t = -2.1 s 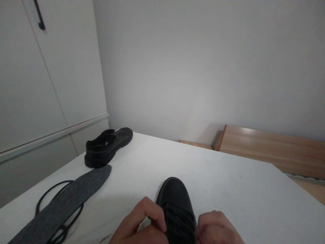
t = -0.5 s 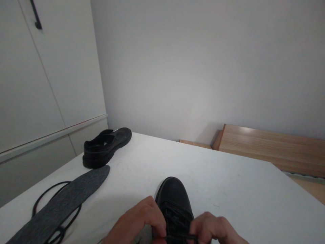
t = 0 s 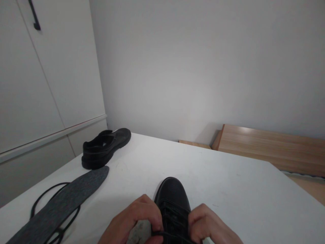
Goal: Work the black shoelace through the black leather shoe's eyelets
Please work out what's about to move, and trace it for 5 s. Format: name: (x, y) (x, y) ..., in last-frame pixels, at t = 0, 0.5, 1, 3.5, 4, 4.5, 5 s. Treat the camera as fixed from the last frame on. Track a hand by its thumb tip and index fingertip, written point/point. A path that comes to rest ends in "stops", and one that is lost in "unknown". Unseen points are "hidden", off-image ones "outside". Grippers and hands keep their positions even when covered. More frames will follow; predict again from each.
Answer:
black shoelace: hidden hidden (175, 218) (175, 214) (175, 215) (176, 210) (176, 207)

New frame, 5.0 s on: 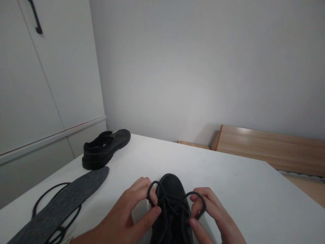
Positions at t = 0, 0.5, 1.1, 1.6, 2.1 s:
left hand: (157, 203)/(153, 213) (157, 201)/(155, 208) (157, 200)/(153, 207) (148, 180)/(150, 199) (160, 212)/(154, 215)

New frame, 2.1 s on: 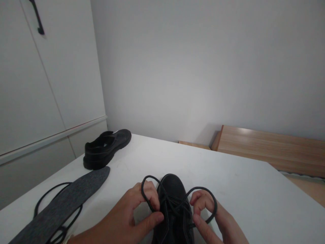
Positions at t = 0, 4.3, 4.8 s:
black shoelace: (176, 204) (176, 201) (183, 208)
left hand: (161, 212)/(155, 216) (150, 178)/(148, 191) (135, 165)/(138, 184)

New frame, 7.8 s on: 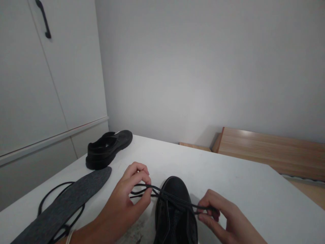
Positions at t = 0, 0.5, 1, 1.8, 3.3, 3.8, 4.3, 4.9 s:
black leather shoe: (176, 215) (176, 215) (176, 215) (176, 215) (176, 215) (176, 215) (176, 215) (167, 239)
black shoelace: (176, 200) (186, 194) (191, 202) (181, 210) hidden outside outside (88, 206)
left hand: (148, 186)/(150, 192) (147, 180)/(151, 184) (151, 178)/(153, 185) (156, 184)/(158, 193) unknown
right hand: (199, 212)/(200, 220) (234, 193)/(232, 196) (245, 189)/(243, 188) (183, 214)/(188, 222) unknown

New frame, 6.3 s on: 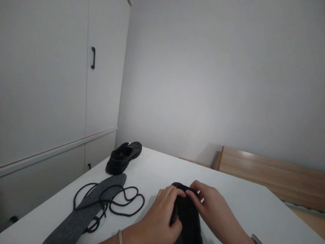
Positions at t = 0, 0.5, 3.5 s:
left hand: (174, 223)/(186, 205) (173, 222)/(186, 195) unknown

